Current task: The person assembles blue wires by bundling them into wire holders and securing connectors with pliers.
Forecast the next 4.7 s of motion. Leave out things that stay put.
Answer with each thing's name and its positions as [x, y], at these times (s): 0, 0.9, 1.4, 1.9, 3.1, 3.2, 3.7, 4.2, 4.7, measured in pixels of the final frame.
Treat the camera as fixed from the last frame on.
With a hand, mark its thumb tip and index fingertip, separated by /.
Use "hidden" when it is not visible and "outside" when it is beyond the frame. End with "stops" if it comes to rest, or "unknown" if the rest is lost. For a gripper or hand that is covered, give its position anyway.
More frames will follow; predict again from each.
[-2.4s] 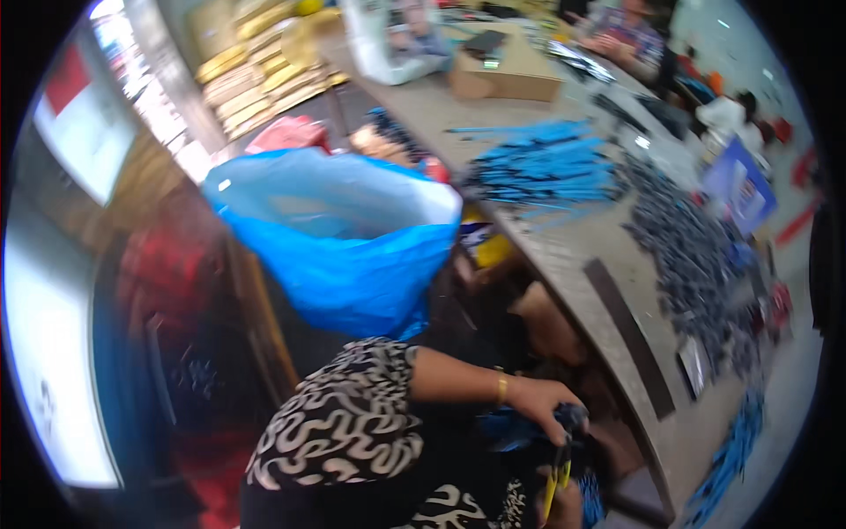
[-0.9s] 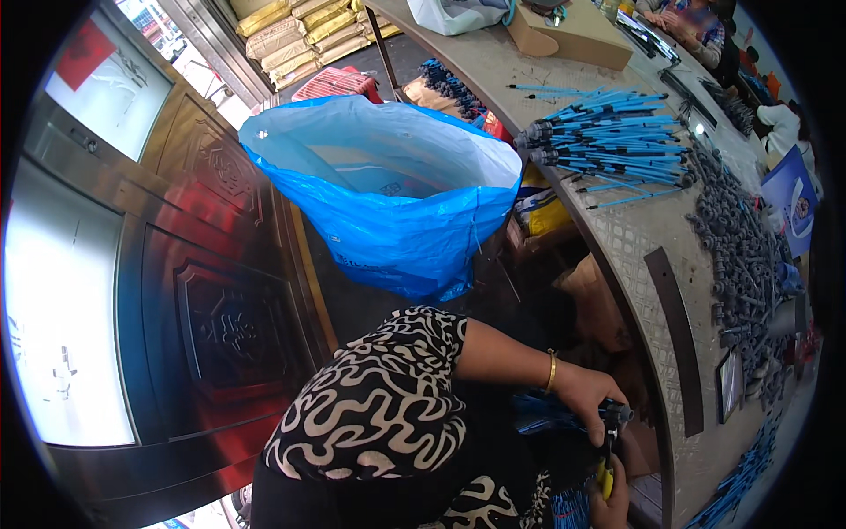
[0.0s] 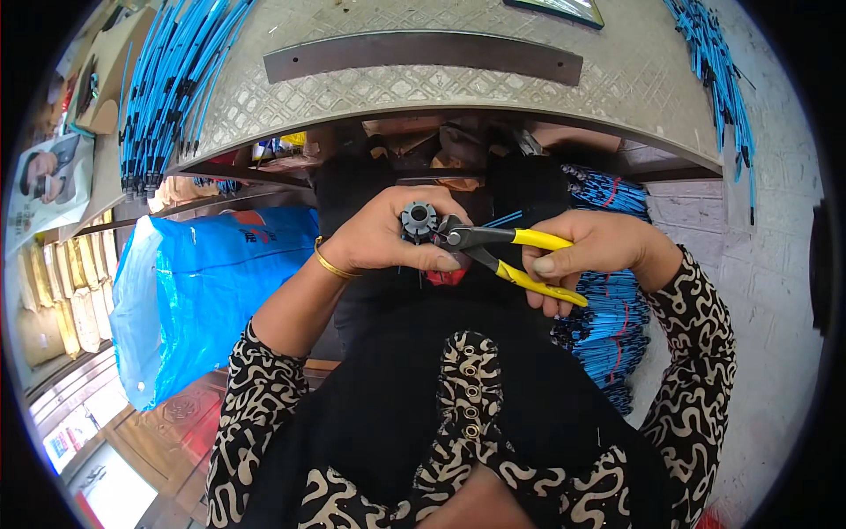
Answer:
yellow-handled pliers: [509, 254] [541, 218] [526, 184] [646, 116] [648, 106] stops
bundle of blue ribs on a gray holder: [430, 231] [428, 252] [424, 235] [363, 215] [385, 230] [392, 230] [356, 212] [414, 298] [400, 350]
left hand: [451, 273]/[459, 234] [473, 238]/[464, 215] [456, 205]/[455, 171] [367, 213]/[382, 179] [369, 225]/[371, 200] [364, 225]/[367, 202] [168, 213]/[183, 197] [295, 236]/[326, 231] [356, 337]/[375, 334]
right hand: [535, 268]/[535, 278] [547, 252]/[542, 235] [534, 212]/[538, 193] [650, 150]/[655, 137] [413, 203]/[414, 194] [417, 203]/[416, 192] [477, 234]/[461, 194] [392, 339]/[356, 310] [414, 371]/[367, 309]

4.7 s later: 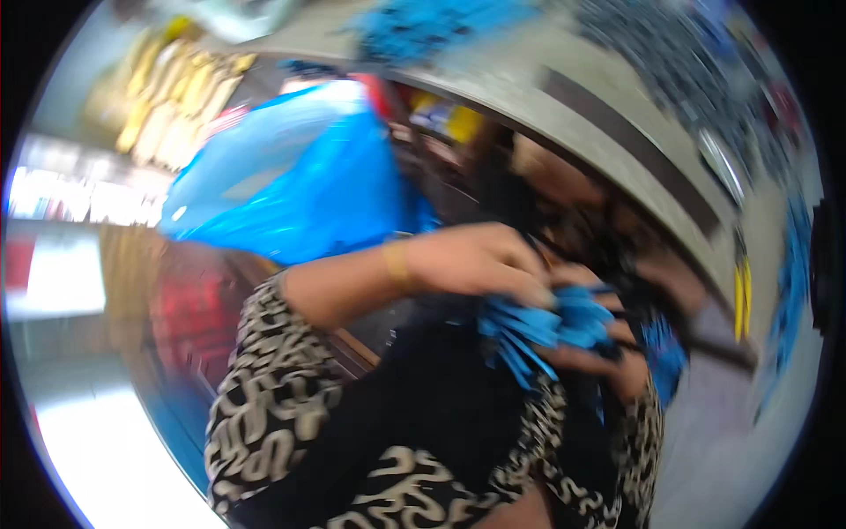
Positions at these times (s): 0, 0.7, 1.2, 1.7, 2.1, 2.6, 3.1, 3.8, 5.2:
bundle of blue ribs on a gray holder: [549, 331] [557, 283] [529, 296] [557, 306] [566, 298] [557, 312] [546, 300] [535, 299] [546, 320]
gray notched plastic connector: hidden hidden hidden hidden [585, 21] [629, 59] [566, 269] [556, 287] [553, 302]
left hand: [528, 300]/[527, 311] [546, 252]/[553, 268] [524, 277]/[543, 279] [595, 93]/[591, 93] [585, 27]/[581, 24] [617, 72]/[629, 59] [559, 272]/[573, 265] [550, 283]/[561, 277] [544, 319]/[560, 291]
right hand: [546, 353]/[547, 286] [555, 280]/[551, 258] [519, 312]/[510, 291] [552, 315]/[545, 308] [554, 311]/[556, 301] [548, 324]/[552, 313] [540, 315]/[534, 291] [534, 318]/[531, 293] [554, 316]/[534, 300]

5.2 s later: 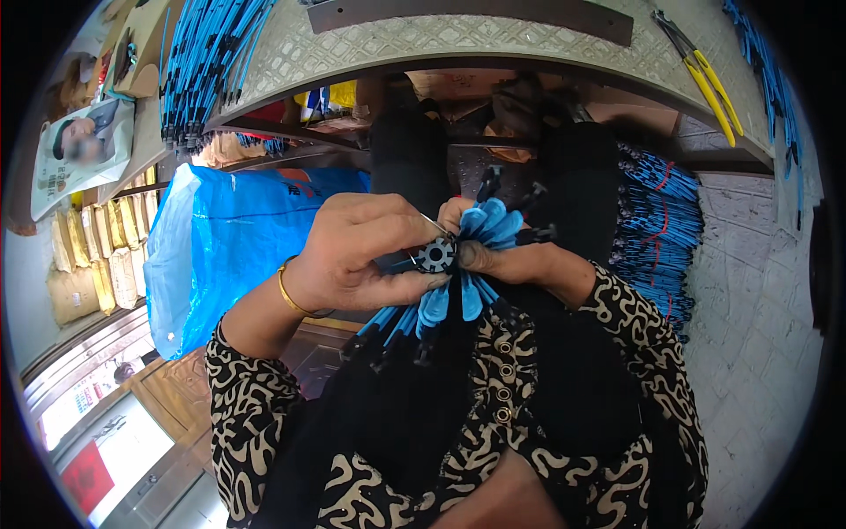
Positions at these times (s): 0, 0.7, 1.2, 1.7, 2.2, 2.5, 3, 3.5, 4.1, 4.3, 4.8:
bundle of blue ribs on a gray holder: [449, 271] [529, 202] [490, 148] [484, 150] [492, 159] [488, 174] [449, 152] [373, 193] [379, 194] [431, 167] [436, 137]
gray notched plastic connector: [435, 254] [525, 159] [556, 126] hidden hidden hidden hidden [366, 180] [373, 185] hidden hidden
left hand: [437, 277]/[433, 239] [460, 196]/[474, 145] [362, 88]/[359, 94] [365, 117]/[365, 117] [379, 134]/[381, 132] [386, 152]/[394, 151] [384, 241]/[353, 179] [370, 283]/[328, 168] [390, 208]/[334, 182] [404, 211]/[349, 179] [400, 202]/[352, 167]
right hand: [455, 262]/[442, 246] [539, 155]/[536, 148] [510, 137]/[509, 131] [481, 151]/[480, 142] [481, 156]/[479, 145] [466, 157]/[459, 144] [476, 144]/[451, 127] [389, 192]/[386, 144] [395, 197]/[395, 148] [416, 190]/[423, 132] [440, 177]/[437, 139]

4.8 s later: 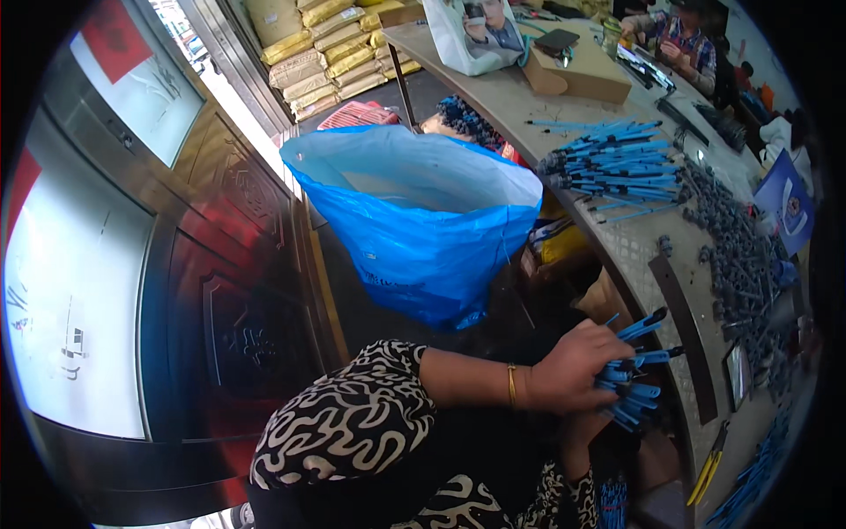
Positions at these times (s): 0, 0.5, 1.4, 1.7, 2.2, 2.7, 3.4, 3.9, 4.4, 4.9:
yellow-handled pliers: [710, 464] [710, 464] [710, 464] [710, 464] [710, 464] [714, 454] [627, 423] [623, 413] [621, 417] [616, 433]
bundle of blue ribs on a gray holder: [627, 376] [601, 394] [582, 394] [615, 391] [603, 409] [618, 394] [613, 384] [617, 374] [616, 378] [624, 383]
gray notched plastic connector: hidden hidden [583, 387] [591, 388] [606, 388] [620, 388] [612, 376] [615, 366] [614, 370] [621, 375]
left hand: [614, 387]/[630, 358] [588, 399]/[612, 376] [591, 402]/[607, 392] [600, 397]/[611, 376] [586, 414]/[608, 388] [618, 405]/[624, 396] [606, 410]/[626, 389] [606, 405]/[628, 383] [605, 405]/[626, 385] [610, 409]/[631, 394]
right hand: [581, 381]/[601, 366] [595, 409]/[602, 389] [584, 403]/[586, 401] [611, 414]/[628, 400] [603, 415]/[614, 402] [708, 466]/[716, 468] [635, 456]/[653, 432] [633, 448]/[652, 421] [636, 452]/[652, 432] [603, 472]/[619, 433]

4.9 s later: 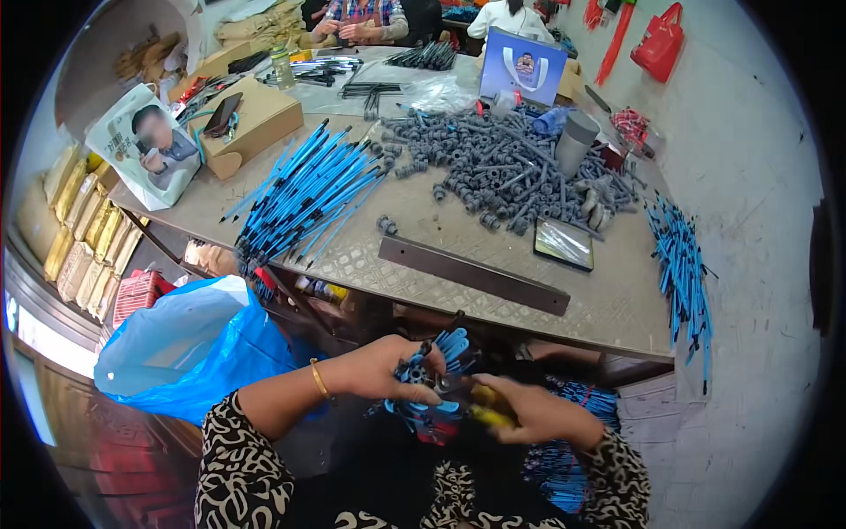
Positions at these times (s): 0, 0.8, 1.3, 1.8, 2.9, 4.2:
bundle of blue ribs on a gray holder: [426, 377] [420, 380] [413, 369] [413, 378] [414, 378] [431, 400]
gray notched plastic connector: [416, 374] [414, 379] [410, 368] [409, 376] [408, 378] [422, 398]
left hand: [432, 406]/[443, 377] [428, 418]/[441, 384] [423, 397]/[426, 372] [425, 408]/[432, 379] [429, 417]/[436, 376] [434, 433]/[446, 393]
right hand: [488, 445]/[473, 405] [504, 439]/[489, 392] [493, 437]/[475, 408] [483, 445]/[474, 425] [486, 410]/[479, 388] [514, 401]/[511, 394]

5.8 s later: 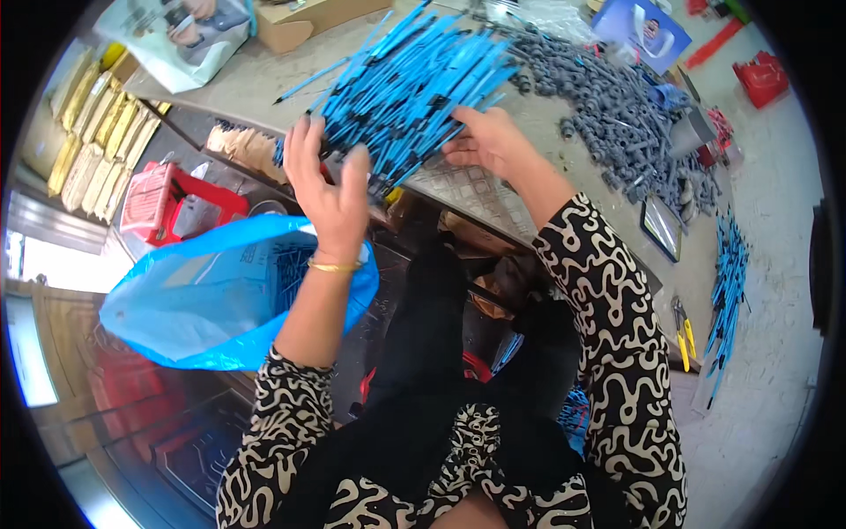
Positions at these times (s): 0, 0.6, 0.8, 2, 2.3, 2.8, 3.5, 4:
bundle of blue ribs on a gray holder: [397, 119] [450, 112] stops
small bunch of loose blue ribs: hidden hidden hidden [724, 250] [707, 244] [698, 235] [704, 257] [696, 258]
left hand: [364, 146]/[337, 122] [417, 183]/[394, 154] [560, 256]/[565, 236] [596, 241]/[612, 224] [619, 250]/[630, 231] [706, 202]/[699, 174] [719, 196]/[709, 202] [708, 198]/[703, 230]
right hand: [451, 107]/[448, 122] [608, 100]/[584, 95] [760, 449]/[738, 460] [731, 275]/[734, 270] [708, 266]/[707, 265] [682, 281]/[679, 279] [669, 304]/[678, 283] [676, 294]/[684, 278]

